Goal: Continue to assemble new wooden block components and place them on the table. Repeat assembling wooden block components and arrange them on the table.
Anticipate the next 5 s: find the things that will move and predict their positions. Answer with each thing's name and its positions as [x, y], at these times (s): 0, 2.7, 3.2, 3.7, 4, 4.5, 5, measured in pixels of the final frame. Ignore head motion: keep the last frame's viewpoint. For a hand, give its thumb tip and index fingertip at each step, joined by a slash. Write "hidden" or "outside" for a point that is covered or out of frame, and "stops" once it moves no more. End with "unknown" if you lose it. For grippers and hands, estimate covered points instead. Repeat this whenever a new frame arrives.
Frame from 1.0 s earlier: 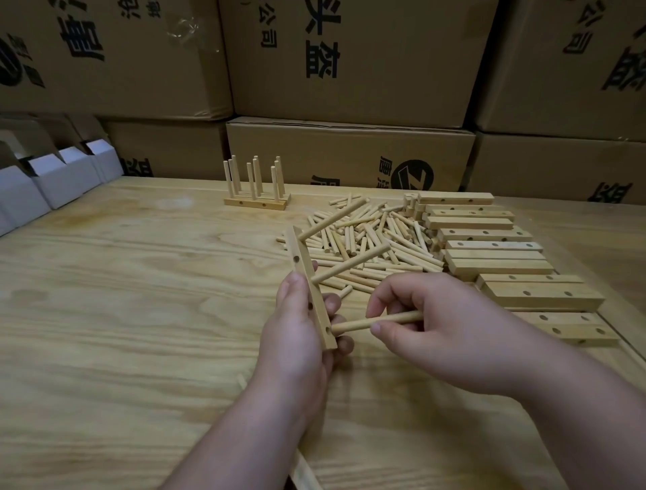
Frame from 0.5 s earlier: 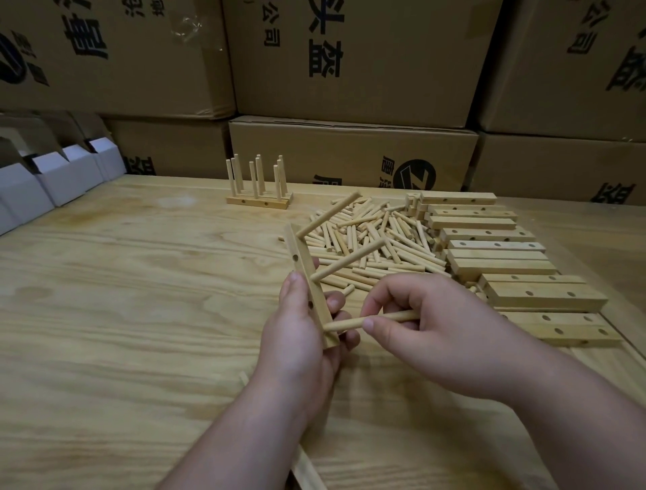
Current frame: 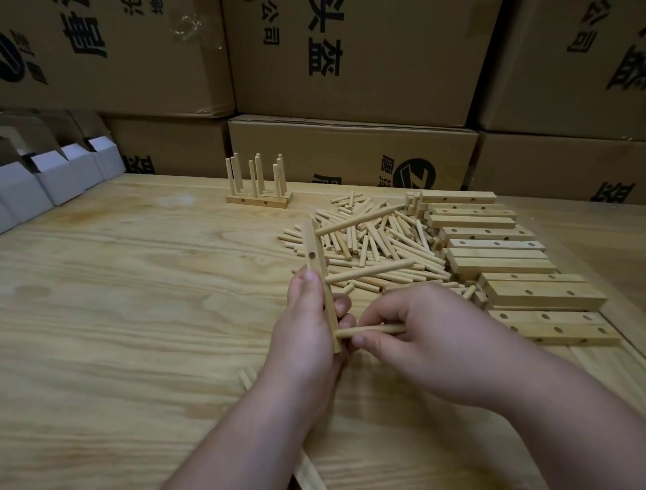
wooden block with pegs: [322, 285] hidden hidden [257, 205] stops
wooden dowel: [376, 329] hidden hidden [280, 184] stops
drilled wooden block: [305, 468] [305, 468] [305, 468] [305, 468] [305, 468] [290, 426] [325, 362]
wooden dowel: hidden hidden hidden hidden hidden [422, 301] [406, 287]

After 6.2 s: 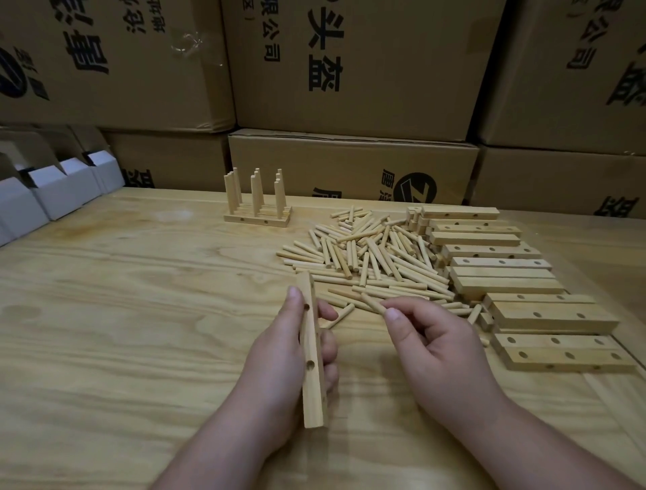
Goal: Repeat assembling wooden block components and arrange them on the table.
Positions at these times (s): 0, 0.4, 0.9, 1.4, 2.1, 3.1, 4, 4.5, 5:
drilled wooden block: [312, 349] [320, 374] [311, 390] [302, 369] [276, 342] [309, 350] [305, 340] [315, 345] [318, 342]
wooden dowel: [382, 309] [385, 325] [381, 339] [356, 299] [312, 269] [354, 282] [368, 294] [376, 297] [375, 298]
wooden dowel: [339, 316] [339, 316] [339, 316] [339, 316] [327, 338] [356, 359] [359, 348] stops
left hand: [298, 284]/[338, 318] [335, 304]/[348, 313] [334, 302]/[348, 322] [300, 291]/[328, 314] [267, 279]/[296, 296] [295, 280]/[323, 311] [315, 295]/[340, 306] [317, 296]/[352, 301] [318, 299]/[353, 302]
right hand: [384, 314]/[375, 315] [375, 330]/[372, 330] [363, 340]/[362, 341] [408, 308]/[385, 291] [354, 358]/[322, 322] [347, 360]/[327, 337] [356, 351]/[346, 355] [351, 351]/[346, 359] [349, 350]/[342, 363]

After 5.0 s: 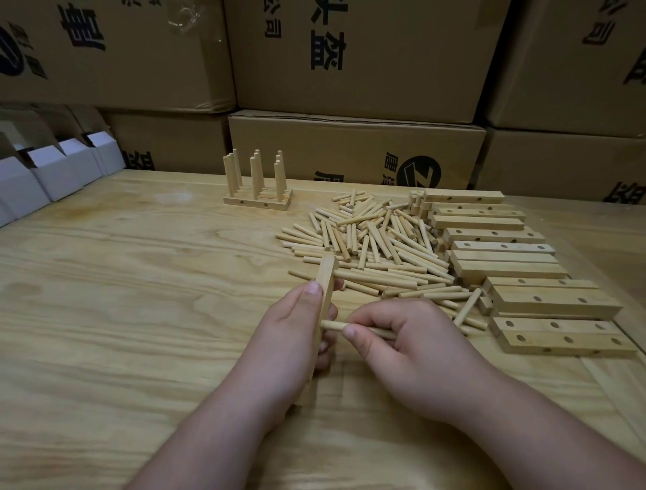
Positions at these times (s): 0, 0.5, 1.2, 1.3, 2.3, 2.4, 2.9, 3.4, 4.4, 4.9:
drilled wooden block: [318, 325] [321, 328] [317, 320] [306, 314] [298, 312] [297, 308] [279, 294] [271, 292] [294, 300] [301, 301]
wooden dowel: [371, 279] [372, 281] [359, 254] [336, 243] [321, 237] [317, 233] [296, 222] [287, 221] [337, 235] [344, 241]
wooden dowel: [358, 329] [359, 331] [356, 301] [342, 280] [328, 271] [327, 267] [318, 259] [308, 258] [348, 292] [354, 297]
wooden dowel: hidden hidden hidden hidden [428, 259] [419, 258] [339, 306] [335, 314] [348, 355] [355, 356]
left hand: [314, 279]/[349, 282] [315, 281]/[351, 285] [309, 273]/[335, 282] [296, 271]/[328, 279] [288, 269]/[321, 278] [283, 268]/[319, 267] [249, 253]/[284, 247] [242, 252]/[278, 246] [276, 269]/[312, 306] [286, 264]/[309, 310]
right hand: [344, 329]/[336, 342] [344, 330]/[338, 344] [381, 269]/[369, 281] [413, 247]/[405, 271] [424, 260]/[415, 258] [428, 250]/[417, 249] [363, 299]/[357, 279] [359, 311]/[349, 302] [317, 370]/[316, 365] [322, 369]/[322, 365]

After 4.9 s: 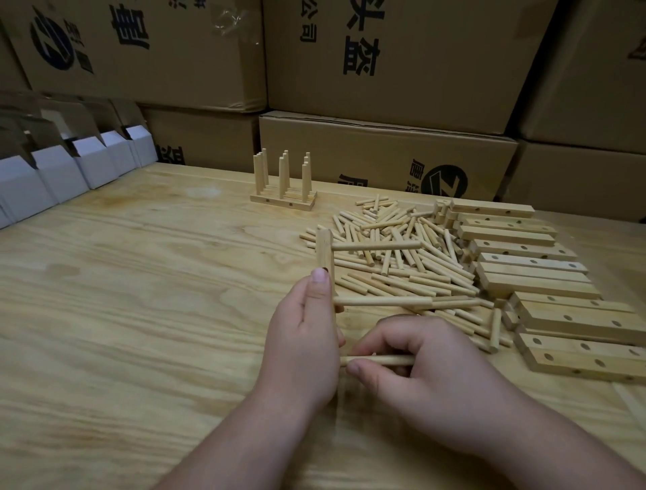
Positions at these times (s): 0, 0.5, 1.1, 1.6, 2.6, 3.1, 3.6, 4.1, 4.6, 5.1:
drilled wooden block: [330, 301] [337, 304] [338, 311] [318, 290] [272, 209] [273, 208] [274, 206] stops
wooden dowel: [376, 245] [381, 242] [378, 249] [328, 223] [244, 175] [253, 180] stops
wooden dowel: [383, 301] [388, 297] [389, 303] [355, 256] [277, 177] stops
wooden dowel: [382, 360] [394, 357] [397, 367] [384, 299] [313, 180] [302, 189] stops
left hand: [318, 264]/[337, 311] [337, 270]/[352, 305] [333, 273]/[348, 316] [306, 258]/[327, 265] [280, 263]/[295, 255] [284, 265]/[308, 258] [287, 267]/[311, 263] [297, 266]/[324, 268] [334, 265]/[353, 281] [356, 283]/[373, 287]
right hand: [348, 370]/[349, 365] [412, 271]/[393, 316] [408, 276]/[385, 314] [472, 243]/[405, 280] [306, 212]/[313, 206] [300, 213]/[309, 217] [311, 212]/[311, 215] [307, 193]/[313, 197] [457, 331]/[446, 314] [448, 324]/[441, 307]

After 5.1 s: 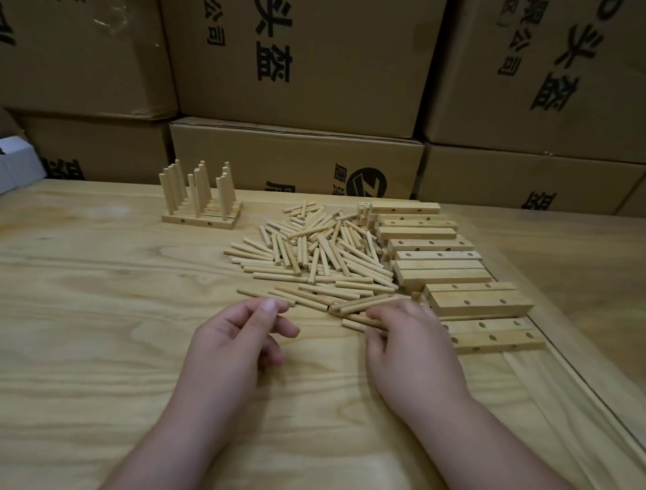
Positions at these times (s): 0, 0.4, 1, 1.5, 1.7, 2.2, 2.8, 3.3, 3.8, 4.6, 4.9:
drilled wooden block: [495, 341] [495, 341] [495, 341] [461, 343] [437, 352] [384, 370] [316, 341] [305, 349] [269, 356] [262, 375] [260, 370]
wooden dowel: hidden hidden hidden hidden hidden hidden hidden [401, 316] [331, 335] [327, 328] [319, 335]
left hand: [269, 304]/[290, 304] [264, 301]/[285, 311] [260, 297]/[287, 311] [262, 298]/[287, 312] [262, 298]/[287, 312] [268, 301]/[288, 312] [294, 320]/[307, 322] [285, 316]/[298, 310] [269, 316]/[274, 303] [267, 304]/[277, 299] [267, 299]/[275, 298]
right hand: [368, 326]/[361, 309] [412, 326]/[409, 322] [469, 351]/[470, 373] [474, 360]/[469, 378] [444, 364]/[428, 368] [371, 371]/[354, 349] [384, 316]/[390, 261] [404, 323]/[404, 315] [350, 341]/[346, 338] [352, 334]/[348, 324] [344, 344]/[338, 334]

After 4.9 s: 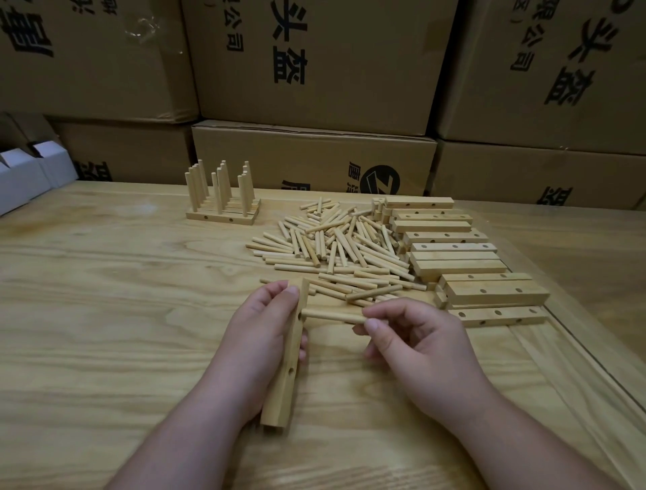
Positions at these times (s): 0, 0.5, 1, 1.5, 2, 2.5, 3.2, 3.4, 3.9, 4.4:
drilled wooden block: [286, 353] [285, 346] [293, 353] [294, 355] [304, 348] [312, 354] [308, 338] [299, 327] [282, 323] [286, 318]
wooden dowel: [343, 317] [340, 319] [341, 329] [344, 332] [354, 323] [362, 327] [360, 298] [331, 269] [296, 263] [332, 274]
left hand: [293, 284]/[301, 284] [297, 280]/[302, 280] [311, 287]/[318, 299] [317, 292]/[330, 284] [311, 282]/[334, 290] [307, 289]/[330, 311] [291, 282]/[321, 295] [283, 291]/[313, 296] [282, 296]/[309, 291] [284, 284]/[304, 293]
right hand: [367, 326]/[362, 316] [366, 327]/[357, 319] [342, 333]/[337, 326] [334, 333]/[329, 327] [343, 323]/[336, 320] [350, 327]/[343, 314] [457, 254]/[440, 237] [457, 296]/[426, 290] [393, 334]/[395, 328] [384, 329]/[388, 303]

